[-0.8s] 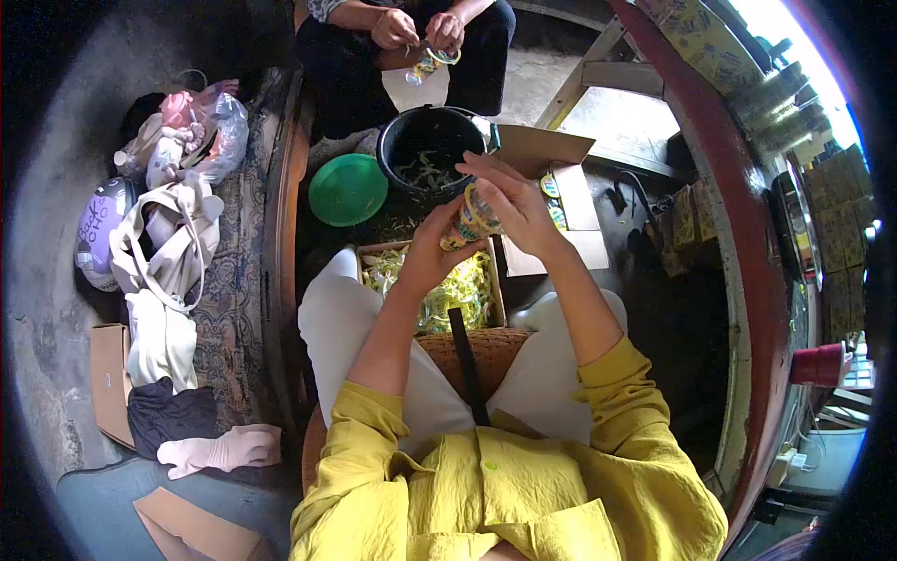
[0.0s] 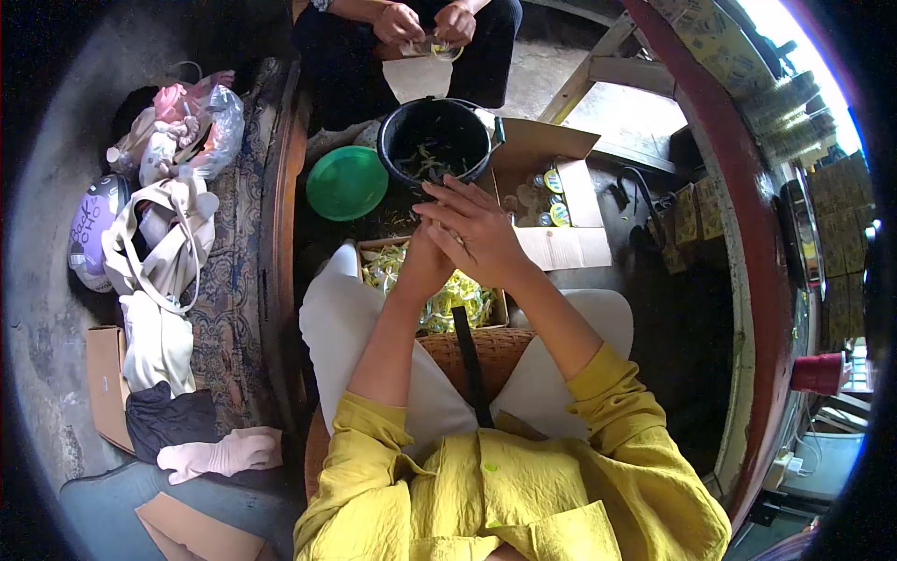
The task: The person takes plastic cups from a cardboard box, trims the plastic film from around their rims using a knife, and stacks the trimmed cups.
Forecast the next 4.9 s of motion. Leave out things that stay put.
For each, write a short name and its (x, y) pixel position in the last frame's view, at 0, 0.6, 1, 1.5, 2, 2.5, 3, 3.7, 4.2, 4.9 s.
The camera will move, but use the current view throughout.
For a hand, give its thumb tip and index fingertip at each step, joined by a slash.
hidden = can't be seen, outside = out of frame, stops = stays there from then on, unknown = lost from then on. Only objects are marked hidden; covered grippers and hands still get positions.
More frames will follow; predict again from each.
stack of clear printed plastic cups: (446, 211) (421, 205) (429, 209) (660, 100) (778, 126) (775, 126) (782, 143) stops
plastic cup with yellow lemon film lid: hidden hidden hidden hidden hidden hidden hidden (511, 221) (519, 197) (503, 219)
left hand: (463, 239)/(458, 202) (382, 186)/(410, 174) (427, 196)/(427, 175) (448, 207)/(408, 177) (455, 210)/(420, 184) (450, 205)/(415, 181) (449, 214)/(415, 188) (465, 247)/(437, 210) (466, 244)/(440, 211) (498, 264)/(489, 232)
right hand: (437, 232)/(425, 207) (457, 249)/(471, 204) (454, 258)/(467, 222) (638, 136)/(658, 123) (752, 127)/(771, 146) (751, 131)/(772, 151) (644, 134)/(657, 119) (506, 223)/(512, 224) (527, 190)/(527, 185) (542, 200)/(528, 194)

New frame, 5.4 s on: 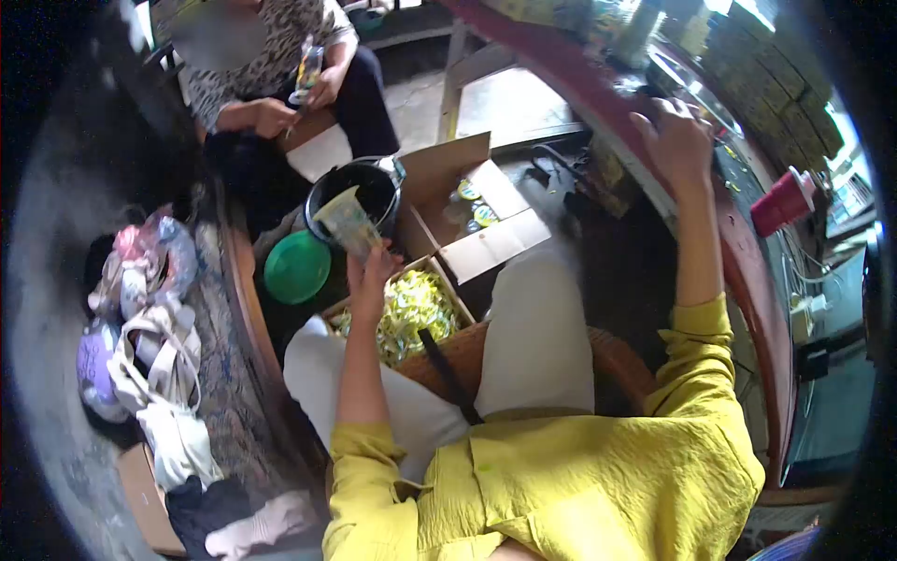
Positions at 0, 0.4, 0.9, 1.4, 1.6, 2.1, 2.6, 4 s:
plastic cup with yellow lemon film lid: (350, 224) (351, 234) (372, 252) (362, 252) (365, 255) (314, 263) (335, 253) (351, 256)
knife: hidden hidden (661, 126) (645, 111) (652, 105) (580, 96) (673, 60) (704, 75)
left hand: (376, 250)/(374, 241) (360, 255)/(370, 240) (402, 265)/(388, 250) (390, 259)/(373, 247) (392, 260)/(368, 244) (344, 257)/(312, 250) (363, 252)/(334, 239) (377, 261)/(350, 244)
right hand: (633, 119)/(652, 99) (666, 100)/(669, 97) (653, 129)/(665, 123) (656, 141)/(657, 116) (673, 139)/(668, 113) (593, 97)/(583, 77) (676, 53)/(678, 39) (713, 68)/(720, 47)

